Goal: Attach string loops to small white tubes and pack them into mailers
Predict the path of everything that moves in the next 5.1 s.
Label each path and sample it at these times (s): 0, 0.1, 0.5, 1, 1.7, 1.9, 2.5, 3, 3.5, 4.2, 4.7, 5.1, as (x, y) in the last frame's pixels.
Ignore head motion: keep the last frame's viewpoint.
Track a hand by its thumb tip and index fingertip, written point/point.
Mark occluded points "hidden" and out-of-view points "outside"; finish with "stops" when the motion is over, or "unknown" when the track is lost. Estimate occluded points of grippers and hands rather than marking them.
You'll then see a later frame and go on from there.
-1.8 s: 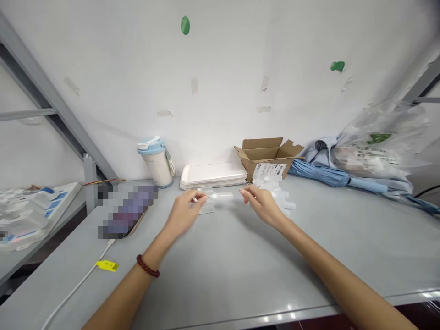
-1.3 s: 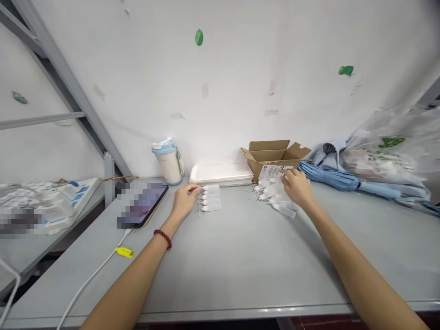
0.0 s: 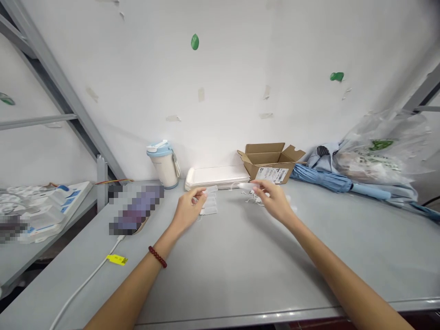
small white tube with string loop: (247, 186) (238, 193) (235, 196) (233, 198) (231, 203) (230, 205) (219, 196) (210, 194) (210, 192) hidden hidden hidden
small white tube with string loop: hidden hidden hidden hidden hidden hidden hidden hidden (262, 196) (236, 205) stops
left hand: (205, 194)/(207, 190) (212, 197)/(213, 193) (219, 202)/(221, 205) (219, 199)/(220, 203) (220, 203)/(220, 208) (220, 205)/(219, 211) (208, 197)/(208, 201) (199, 196)/(200, 197) (198, 195)/(199, 190) (219, 199)/(220, 197) (222, 203)/(222, 204) (222, 204)/(223, 205)
right hand: (256, 187)/(251, 184) (248, 193)/(243, 190) (244, 197)/(239, 194) (242, 199)/(236, 196) (240, 204)/(233, 202) (240, 206)/(232, 203) (250, 194)/(245, 188) (261, 199)/(258, 194) (267, 199)/(259, 196) (237, 204)/(231, 207) (235, 205)/(228, 207) (235, 206)/(228, 209)

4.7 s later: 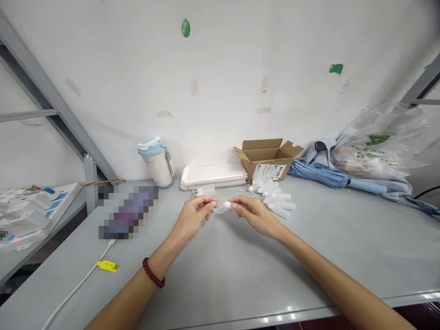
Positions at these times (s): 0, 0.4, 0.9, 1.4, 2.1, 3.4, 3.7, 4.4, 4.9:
small white tube with string loop: (231, 205) (231, 205) (230, 211) (224, 203) (205, 193) hidden hidden hidden hidden
small white tube with string loop: hidden hidden hidden hidden (257, 189) (229, 206) (228, 206) (228, 207) (229, 212)
left hand: (218, 202)/(219, 204) (219, 203)/(220, 205) (221, 211)/(224, 215) (211, 202)/(212, 207) (195, 194)/(197, 195) (214, 198)/(217, 200) (217, 201)/(219, 205) (217, 201)/(218, 207) (220, 209)/(223, 214)
right hand: (232, 205)/(225, 206) (232, 205)/(225, 208) (230, 210)/(224, 212) (233, 203)/(229, 203) (259, 188)/(251, 185) (233, 209)/(224, 203) (232, 209)/(223, 203) (232, 211)/(223, 205) (232, 215)/(223, 211)

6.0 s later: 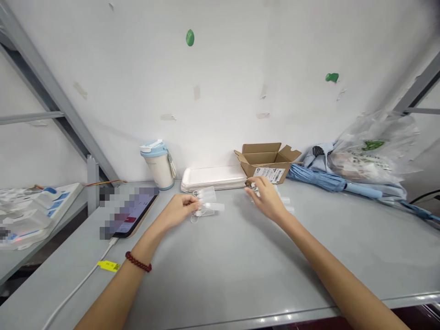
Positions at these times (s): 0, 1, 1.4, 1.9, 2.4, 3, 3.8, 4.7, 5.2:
small white tube with string loop: hidden (259, 176) (233, 198) (232, 201) (232, 200) (233, 199) (232, 199) (231, 200) (232, 205)
left hand: (205, 204)/(201, 211) (205, 212)/(202, 206) (219, 207)/(219, 204) (220, 208)/(222, 212) (218, 204)/(219, 209) (218, 204)/(219, 209) (218, 203)/(219, 208) (218, 205)/(219, 209) (219, 210)/(221, 215)
right hand: (247, 188)/(246, 181) (258, 175)/(258, 173) (238, 190)/(239, 195) (238, 192)/(242, 200) (240, 190)/(242, 201) (240, 190)/(242, 202) (240, 190)/(243, 202) (239, 191)/(243, 203) (235, 196)/(240, 208)

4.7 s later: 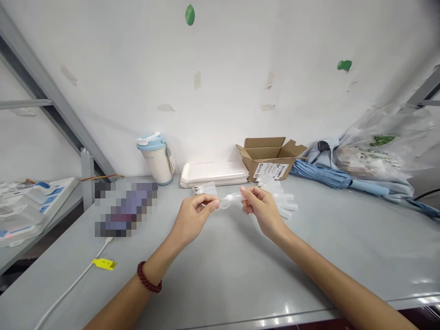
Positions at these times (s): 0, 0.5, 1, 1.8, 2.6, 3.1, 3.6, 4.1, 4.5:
small white tube with string loop: (234, 197) (234, 202) (232, 206) (232, 191) (231, 188) (231, 188) (231, 188) (225, 186) (226, 186)
left hand: (219, 201)/(220, 206) (221, 207)/(222, 212) (222, 208)/(223, 215) (206, 193)/(207, 193) (175, 184)/(184, 182) (204, 193)/(206, 195) (198, 191)/(201, 191) (196, 189)/(198, 191) (193, 188)/(195, 188)
right hand: (242, 187)/(246, 200) (238, 192)/(243, 205) (235, 195)/(242, 209) (231, 186)/(240, 196) (274, 169)/(270, 174) (265, 180)/(263, 179) (265, 189)/(259, 186) (233, 189)/(227, 189) (265, 188)/(260, 184)

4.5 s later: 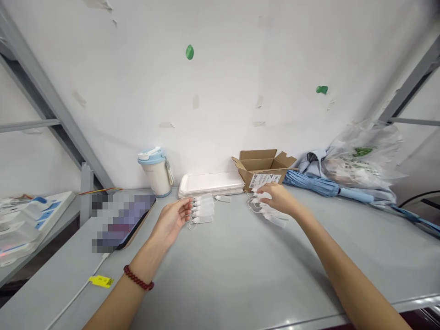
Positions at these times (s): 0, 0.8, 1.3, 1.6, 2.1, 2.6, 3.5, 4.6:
small white tube with string loop: (262, 195) (237, 203) (232, 206) (231, 208) (231, 209) (231, 209) (228, 218) (234, 203)
left hand: (192, 201)/(193, 201) (217, 214)/(218, 209) (221, 216)/(221, 222) (216, 212)/(221, 216) (217, 212)/(221, 219) (217, 213)/(222, 218) (219, 219)/(220, 229) (210, 207)/(209, 220)
right hand: (261, 198)/(256, 195) (241, 204)/(233, 200) (237, 208)/(232, 204) (235, 210)/(230, 206) (235, 211)/(230, 206) (234, 211)/(231, 206) (233, 218)/(225, 215) (238, 199)/(239, 206)

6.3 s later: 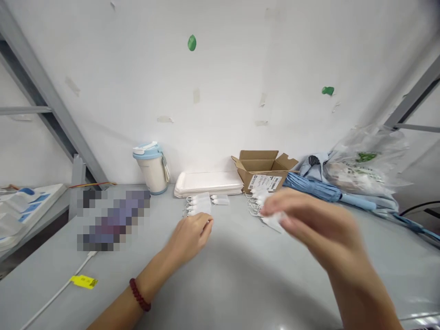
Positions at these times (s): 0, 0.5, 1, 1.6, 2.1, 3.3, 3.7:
small white tube with string loop: hidden hidden hidden (282, 199) (226, 203) (226, 207) (226, 209)
left hand: (210, 220)/(213, 224) (211, 220)/(213, 224) (210, 219)/(212, 222) (209, 220)/(212, 223) (209, 211)/(210, 206) (212, 210)/(211, 217) (213, 211)/(211, 219)

